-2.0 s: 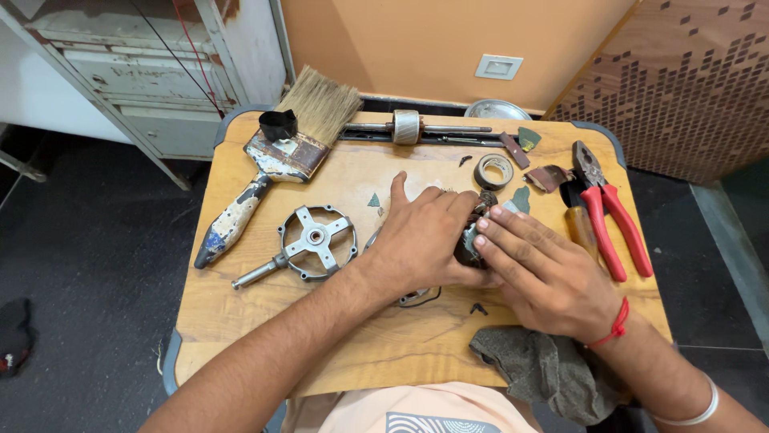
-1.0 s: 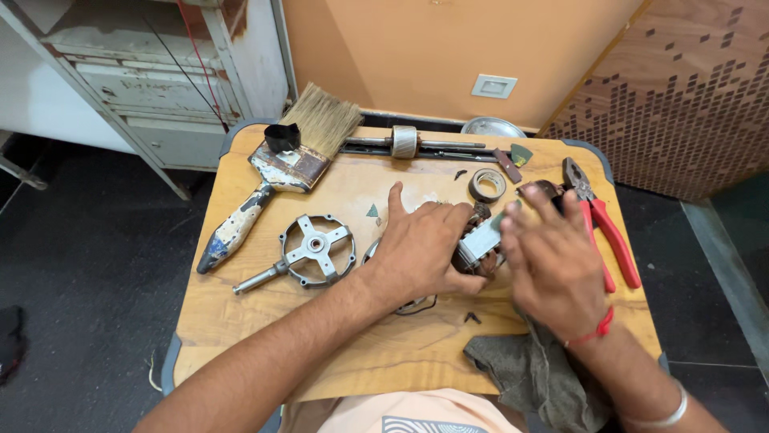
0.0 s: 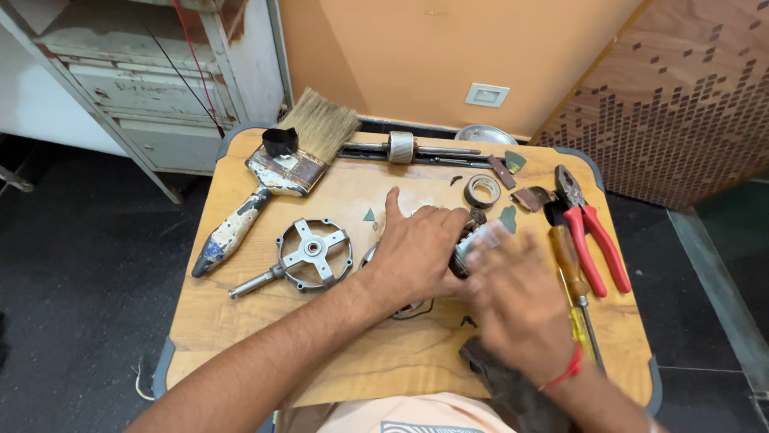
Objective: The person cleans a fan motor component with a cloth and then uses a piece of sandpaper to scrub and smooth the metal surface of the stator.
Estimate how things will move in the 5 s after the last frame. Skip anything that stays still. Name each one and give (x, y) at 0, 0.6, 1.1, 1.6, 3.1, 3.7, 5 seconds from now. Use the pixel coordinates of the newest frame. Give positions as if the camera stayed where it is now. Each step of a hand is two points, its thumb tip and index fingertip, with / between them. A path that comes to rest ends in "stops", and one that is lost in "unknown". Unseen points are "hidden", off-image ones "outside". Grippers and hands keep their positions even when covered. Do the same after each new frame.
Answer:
dark grey cloth: (511, 387) (511, 387) (511, 387) (511, 387) (511, 387) (552, 339) (577, 338)
green sandpaper piece: hidden hidden hidden (503, 231) (538, 248) (533, 233) (533, 233)
fan motor stator: (473, 245) (483, 233) (476, 248) (479, 247) (479, 244) (479, 246) (484, 248)
right hand: (480, 276)/(473, 262) (465, 284)/(460, 268) (499, 272)/(485, 251) (512, 243)/(503, 230) (546, 239)/(536, 254) (552, 320)/(549, 302) (593, 323)/(593, 321)

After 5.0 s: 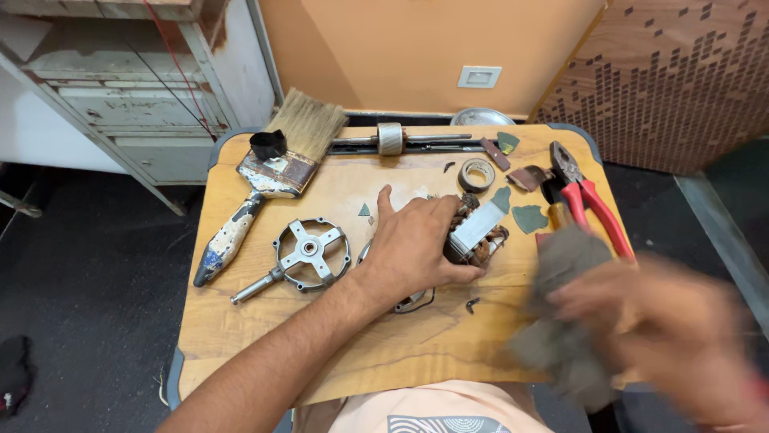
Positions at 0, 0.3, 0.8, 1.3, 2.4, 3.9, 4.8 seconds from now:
dark grey cloth: (567, 315) (511, 359) stops
reddish-brown sandpaper piece: (542, 241) (542, 241) (534, 238) (525, 220) (471, 200) (471, 221) (487, 228)
fan motor stator: (476, 231) (474, 230) (470, 239) (460, 248) (472, 242) stops
left hand: (476, 275)/(454, 214) (474, 279)/(449, 215) (473, 287)/(444, 219) (473, 291)/(436, 227) (461, 290)/(458, 211) (463, 290)/(461, 212) (468, 286)/(464, 211)
right hand: (590, 299)/(589, 296) (559, 277)/(559, 256) (542, 249)/(545, 238) (537, 230)/(533, 213) (507, 253)/(476, 232) (496, 265)/(466, 247) (506, 261)/(483, 243)

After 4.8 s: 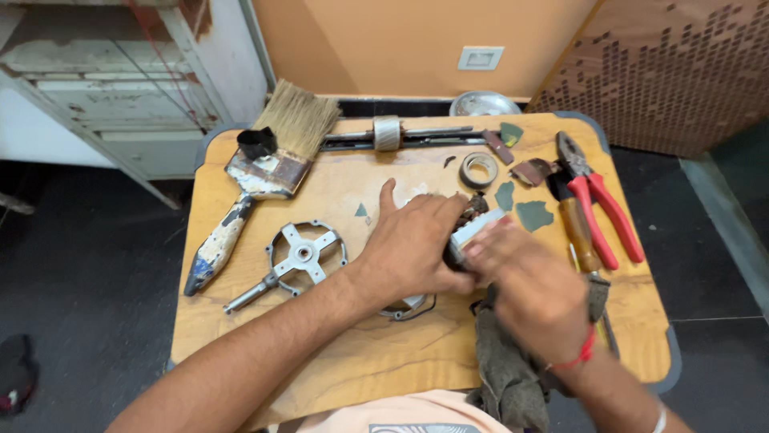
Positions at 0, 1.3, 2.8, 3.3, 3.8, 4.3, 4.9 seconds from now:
right hand: (508, 259)/(483, 242) (501, 256)/(475, 240) (515, 251)/(489, 234) (491, 266)/(464, 249) (508, 260)/(478, 237) (519, 250)/(490, 232) (518, 261)/(493, 245)

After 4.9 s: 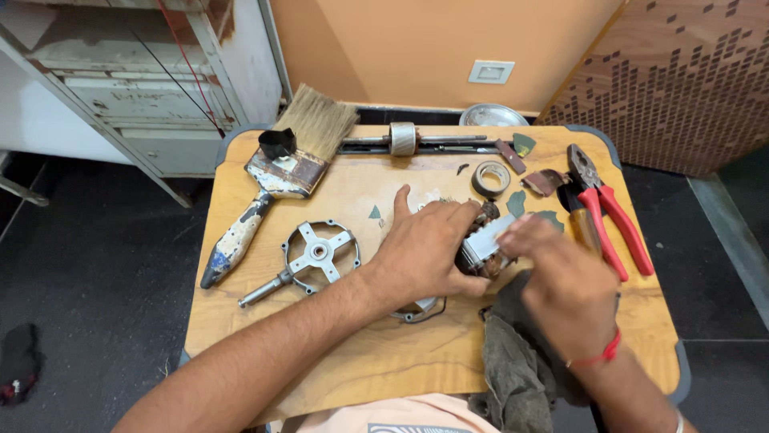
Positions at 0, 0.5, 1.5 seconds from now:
right hand: (530, 269)/(506, 251) (499, 268)/(478, 256) (539, 237)/(519, 215)

